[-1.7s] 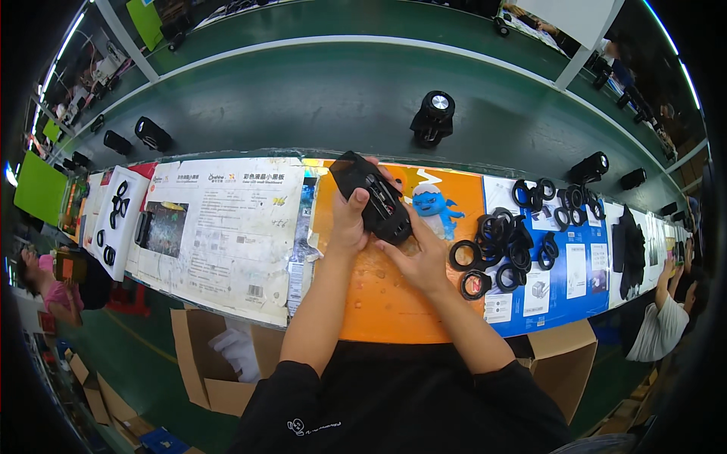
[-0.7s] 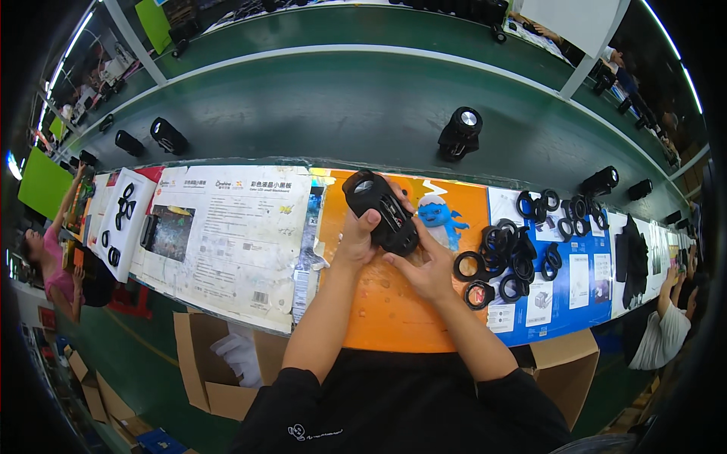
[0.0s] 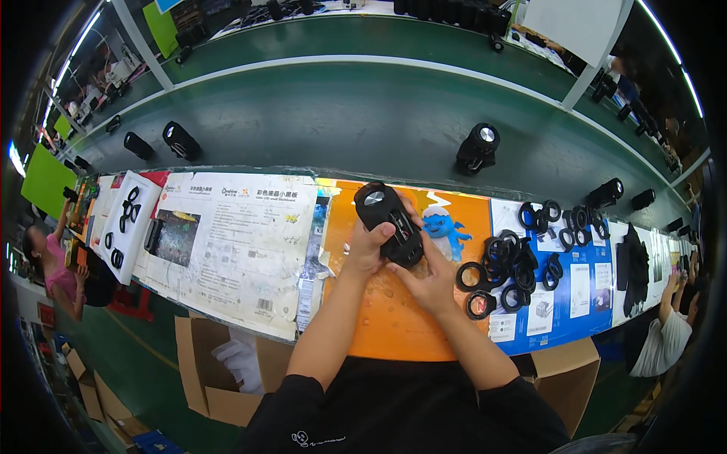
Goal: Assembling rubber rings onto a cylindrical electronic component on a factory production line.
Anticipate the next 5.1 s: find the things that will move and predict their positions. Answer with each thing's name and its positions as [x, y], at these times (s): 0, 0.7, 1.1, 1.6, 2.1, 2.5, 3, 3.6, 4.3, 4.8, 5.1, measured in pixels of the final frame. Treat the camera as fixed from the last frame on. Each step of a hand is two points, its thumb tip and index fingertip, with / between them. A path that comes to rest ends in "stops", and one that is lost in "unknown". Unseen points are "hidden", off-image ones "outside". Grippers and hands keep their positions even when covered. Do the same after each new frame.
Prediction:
black cylindrical speaker: [390, 224] [387, 223] [391, 224] [398, 227] [400, 229] [403, 232] [413, 234] [411, 238] [416, 240] [426, 245] [430, 243]
black rubber ring: [527, 216] [527, 216] [527, 216] [524, 217] [458, 209] [444, 226] [425, 201] [420, 210] [423, 218] hidden hidden
left hand: [391, 227]/[399, 194] [380, 214]/[387, 195] [393, 213]/[393, 198] [392, 215]/[407, 202] [401, 214]/[409, 195] [412, 221]/[411, 198] [428, 239]/[422, 209] [431, 237]/[422, 205] [436, 243]/[424, 211] [446, 261]/[432, 224] [448, 261]/[434, 217]
right hand: [390, 268]/[419, 227] [383, 264]/[410, 224] [475, 235]/[476, 220] [525, 210]/[523, 203] [463, 220]/[465, 204] [449, 238]/[450, 227] [441, 206]/[436, 207] [436, 224]/[416, 206] [412, 192]/[404, 188] [403, 209]/[407, 221] [408, 209]/[413, 217]

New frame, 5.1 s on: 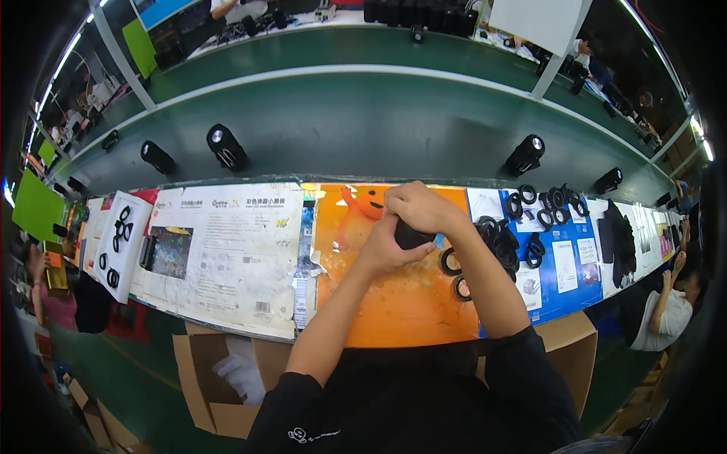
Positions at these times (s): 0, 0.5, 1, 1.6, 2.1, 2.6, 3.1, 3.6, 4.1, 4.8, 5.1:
black cylindrical speaker: [412, 232] [401, 248] [408, 252] [415, 254] [416, 247] [378, 212] [413, 128] [434, 130] stops
black cylindrical speaker: [227, 149] [227, 149] [227, 149] [227, 149] [227, 149] [227, 149] [272, 141] [301, 153] [369, 202] [373, 216] [370, 216]
left hand: [431, 247]/[413, 209] [418, 245]/[403, 213] [414, 249]/[403, 210] [410, 252]/[402, 214] [418, 257]/[403, 209] [353, 204]/[355, 168] [284, 141]/[251, 133] [299, 142]/[283, 142] [355, 189]/[351, 182] [373, 204]/[368, 193] [361, 201]/[362, 190]
right hand: [389, 203]/[394, 211] [374, 207]/[380, 212] [384, 206]/[384, 212] [387, 202]/[390, 209] [387, 202]/[386, 207] [397, 198]/[373, 198] [407, 132]/[422, 106] [416, 161]/[422, 130] [378, 238]/[401, 198] [374, 249]/[388, 211] [371, 247]/[386, 207]

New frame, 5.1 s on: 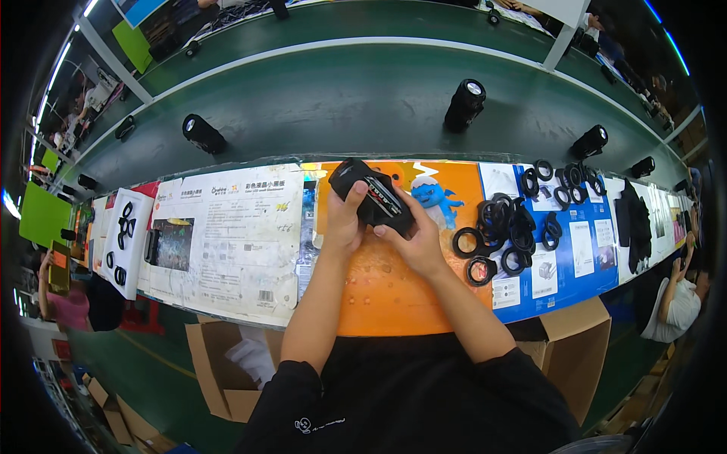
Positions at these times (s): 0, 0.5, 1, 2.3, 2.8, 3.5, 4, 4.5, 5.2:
black cylindrical speaker: [373, 197] [371, 198] [354, 199] [366, 202] [364, 203] [386, 223] [359, 203] [363, 203] [365, 203]
left hand: [364, 181]/[366, 168] [358, 180]/[360, 164] [347, 191]/[349, 164] [369, 198]/[370, 169] [369, 201]/[370, 173] [407, 250]/[398, 198] [372, 203]/[367, 175] [364, 197]/[365, 175] [369, 193]/[371, 179]
right hand: [377, 229]/[393, 185] [372, 235]/[391, 188] [367, 239]/[386, 190] [370, 242]/[392, 197] [369, 243]/[390, 198] [384, 247]/[388, 201] [365, 247]/[381, 205] [365, 245]/[375, 215] [447, 236]/[453, 207]

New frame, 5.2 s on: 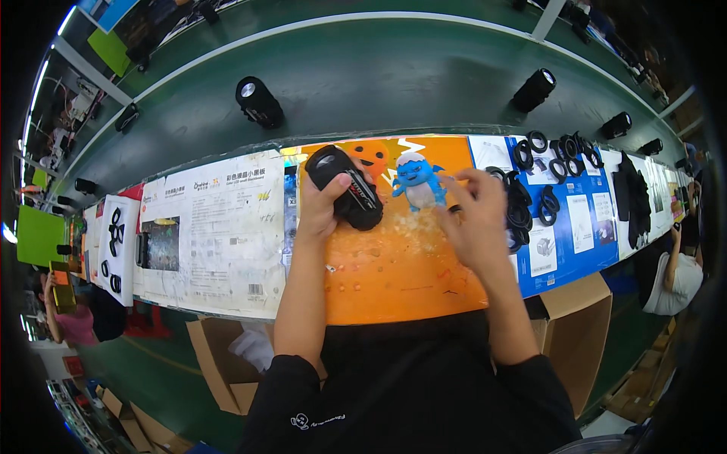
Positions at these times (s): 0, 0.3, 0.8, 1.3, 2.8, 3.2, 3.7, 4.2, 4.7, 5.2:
black cylindrical speaker: [344, 187] [354, 188] [358, 193] [381, 195] [377, 195] [382, 193] [389, 195] [390, 208] [398, 200] [353, 176]
black rubber ring: [456, 207] [454, 202] [419, 192] [386, 155] [378, 174] [380, 178] [385, 190] hidden hidden hidden
left hand: [351, 175]/[353, 159] [370, 187]/[365, 159] [371, 197]/[368, 160] [403, 213]/[388, 164] [403, 210]/[388, 160] [404, 209]/[389, 161] [416, 214]/[401, 172] [413, 227]/[402, 184] [419, 219]/[406, 179] [307, 151]/[355, 145]
right hand: [439, 215]/[444, 184] [461, 204]/[466, 189] [426, 211]/[425, 198] [405, 157]/[404, 159] [418, 190]/[366, 184] [423, 190]/[371, 183] [374, 162]/[358, 155] [361, 173]/[372, 181] [370, 165]/[379, 170] [380, 174]/[372, 164]

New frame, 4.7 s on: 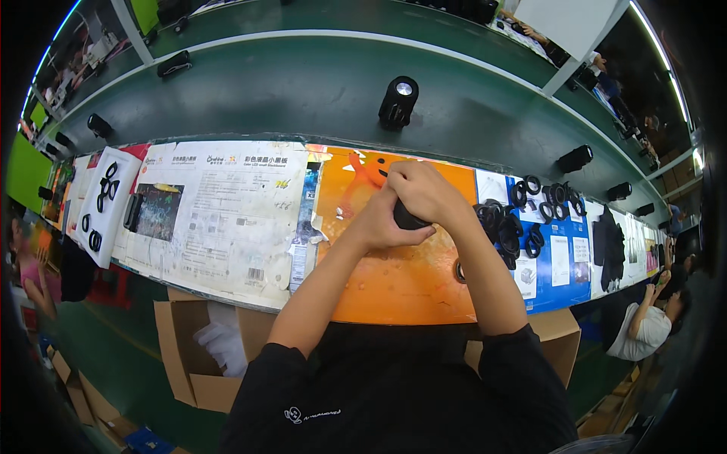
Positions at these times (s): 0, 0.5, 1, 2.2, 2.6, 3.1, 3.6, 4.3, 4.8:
black cylindrical speaker: [411, 212] [371, 184] [379, 181] [375, 196] [371, 198] [380, 200] [380, 204] [394, 179] [409, 187]
left hand: [429, 231]/[421, 195] [336, 151]/[379, 156] [339, 154]/[352, 146] [353, 170]/[355, 158] [350, 166]/[360, 161] [365, 188]/[363, 162] [360, 197]/[364, 179] [372, 184]/[363, 144] [381, 203]/[377, 154]
right hand: [393, 176]/[396, 183] [398, 186]/[388, 176] [402, 188]/[399, 177] [370, 228]/[382, 185] [371, 223]/[383, 190] [401, 193]/[390, 191] [401, 191]/[388, 194] [422, 178]/[419, 168] [432, 193]/[439, 172]

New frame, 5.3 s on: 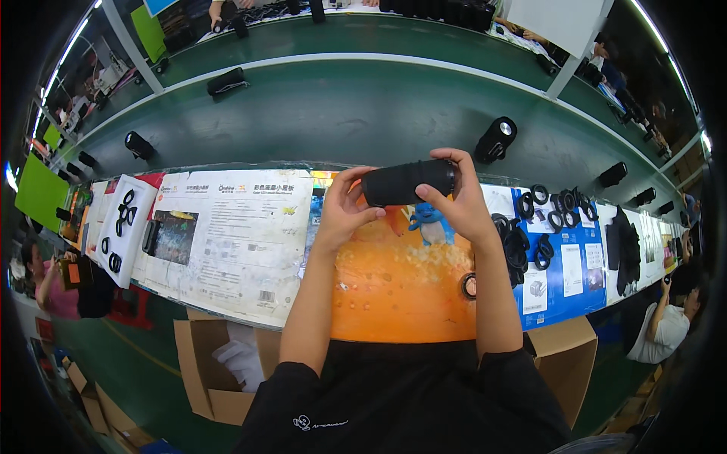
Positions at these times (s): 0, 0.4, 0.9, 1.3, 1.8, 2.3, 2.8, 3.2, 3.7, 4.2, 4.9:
black cylindrical speaker: [409, 183] [417, 139] [442, 129] stops
black cylindrical speaker: [495, 140] [495, 140] [495, 140] [515, 149] [433, 226] [395, 193] [384, 206] [385, 207] [389, 206] [390, 208] [393, 212]
left hand: [386, 215]/[370, 169] [374, 200]/[366, 186] [383, 213]/[379, 207] [390, 208]/[385, 209] [406, 222]/[425, 197] [360, 192]/[379, 176] [362, 198]/[361, 178] [368, 206]/[365, 177] [375, 213]/[375, 181] [377, 216]/[379, 184] [379, 211]/[384, 185]
right hand: [421, 188]/[437, 157] [412, 138]/[420, 111] [452, 114]/[456, 95] [512, 143]/[518, 126] [416, 217]/[430, 179] [384, 243]/[399, 204] [373, 252]/[389, 207] [374, 254]/[396, 208] [377, 254]/[401, 209] stops

